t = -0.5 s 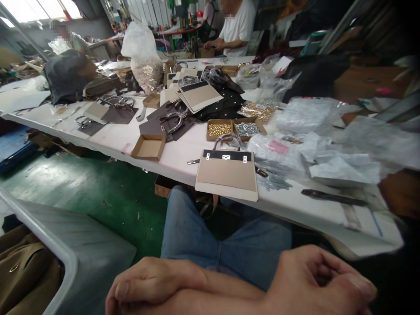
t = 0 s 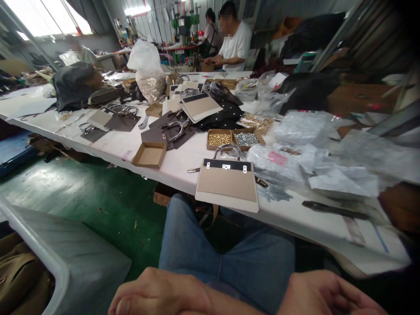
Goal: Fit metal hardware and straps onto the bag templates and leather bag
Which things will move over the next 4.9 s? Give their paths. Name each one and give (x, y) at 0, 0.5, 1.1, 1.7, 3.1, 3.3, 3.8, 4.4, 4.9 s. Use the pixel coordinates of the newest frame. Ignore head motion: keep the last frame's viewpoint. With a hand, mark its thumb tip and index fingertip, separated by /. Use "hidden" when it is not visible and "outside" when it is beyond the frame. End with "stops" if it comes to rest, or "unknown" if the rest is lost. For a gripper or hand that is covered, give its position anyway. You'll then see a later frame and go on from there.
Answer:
beige tape strip: (215, 211) (215, 211) (215, 211) (209, 221) (203, 240) (193, 237) (190, 239) (200, 245) (205, 240)
right hand: outside outside (214, 226)/(223, 211) (203, 230)/(203, 229) (250, 244)/(237, 237) (235, 235)/(227, 233) (212, 238)/(202, 233) (211, 252)/(214, 249) (223, 238)/(212, 236)

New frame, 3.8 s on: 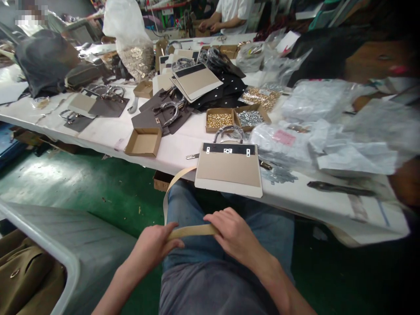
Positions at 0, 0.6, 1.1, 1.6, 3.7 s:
beige tape strip: (193, 231) (204, 238) (210, 235) (203, 252) (224, 239)
left hand: (180, 241)/(178, 227) (195, 243)/(195, 243) (210, 266)/(209, 263) (197, 281)/(194, 237) (226, 251)/(226, 258)
right hand: (215, 228)/(206, 224) (216, 242)/(219, 240) (228, 230)/(217, 229) (228, 231)/(216, 227) (279, 256)/(280, 243)

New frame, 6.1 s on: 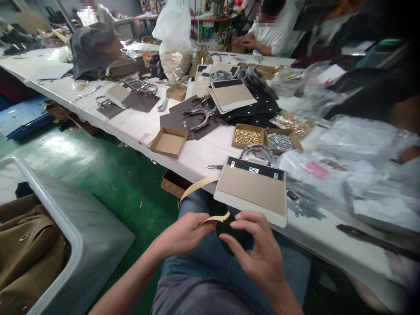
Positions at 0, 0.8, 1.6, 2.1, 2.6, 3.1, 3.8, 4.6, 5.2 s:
beige tape strip: (215, 219) (249, 246) (248, 239) (242, 233) (243, 238) (247, 241) (244, 231) (271, 165) (256, 169)
left hand: (215, 223)/(214, 236) (260, 262)/(252, 276) (257, 251)/(255, 225) (250, 237)/(249, 248) (245, 241)/(248, 224) (248, 241)/(256, 246) (255, 249)/(238, 191) (263, 170)/(254, 176) (251, 169)/(246, 171)
right hand: (228, 234)/(233, 226) (259, 249)/(269, 247) (255, 240)/(260, 225) (252, 236)/(259, 224) (260, 248)/(257, 249) (260, 246)/(257, 247) (265, 231)/(262, 234) (273, 171)/(284, 163) (265, 170)/(270, 161)

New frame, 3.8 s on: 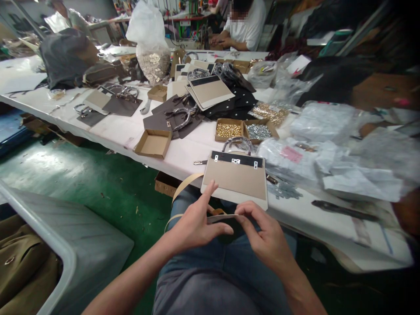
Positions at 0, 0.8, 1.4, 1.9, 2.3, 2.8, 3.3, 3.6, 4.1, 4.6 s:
beige tape strip: (222, 217) (243, 154) (234, 160) (234, 162) (232, 160) (229, 160) (231, 158) (228, 160) (231, 161) (240, 102)
left hand: (232, 232)/(216, 182) (236, 159)/(229, 166) (230, 160)/(225, 163) (229, 162)/(225, 163) (229, 163)/(224, 163) (233, 161)/(223, 161) (234, 155)/(221, 162) (227, 158)/(220, 163) (235, 156)/(225, 163) (245, 91)/(220, 122)
right hand: (239, 214)/(237, 218) (245, 160)/(255, 151) (242, 159)/(246, 151) (241, 159)/(245, 153) (235, 159)/(235, 159) stops

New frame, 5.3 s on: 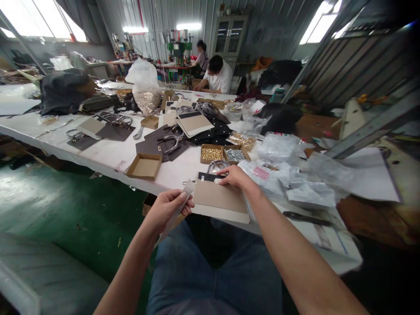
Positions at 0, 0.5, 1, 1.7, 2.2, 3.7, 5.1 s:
beige tape strip: (186, 192) (188, 195) (189, 189) (192, 196) (196, 194) (198, 183) (199, 184)
left hand: (189, 193)/(193, 201) (192, 196)/(194, 204) (191, 190)/(192, 201) (197, 197)/(201, 200) (201, 195)/(202, 210) (200, 189)/(206, 197) (200, 186)/(205, 195)
right hand: (221, 183)/(217, 175) (220, 178)/(219, 176) (211, 177)/(209, 173) (193, 192)/(194, 183) (200, 186)/(201, 188) (201, 173)/(201, 171) (201, 182)/(196, 174)

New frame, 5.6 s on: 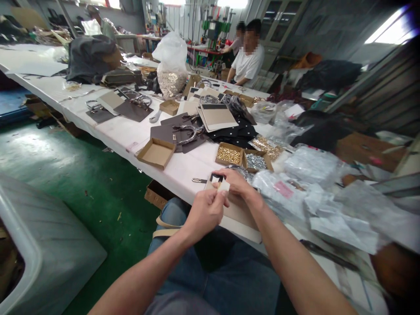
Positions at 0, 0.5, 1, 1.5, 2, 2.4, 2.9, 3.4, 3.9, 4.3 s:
beige tape strip: (223, 188) (181, 198) (186, 200) (193, 202) (250, 226) (266, 231) (262, 216) (255, 203) stops
left hand: (223, 192)/(224, 207) (185, 201)/(187, 213) (189, 201)/(192, 213) (195, 204)/(199, 218) (248, 236)/(244, 255) (278, 242)/(277, 246) (272, 220)/(270, 234) (258, 206)/(263, 217) stops
right hand: (215, 186)/(211, 177) (215, 180)/(214, 176) (212, 184)/(213, 177) (218, 181)/(218, 170) (252, 233)/(247, 211) (270, 233)/(262, 216) (268, 212)/(266, 214) (260, 194)/(258, 197) (257, 193)/(257, 197) (254, 191)/(253, 189)

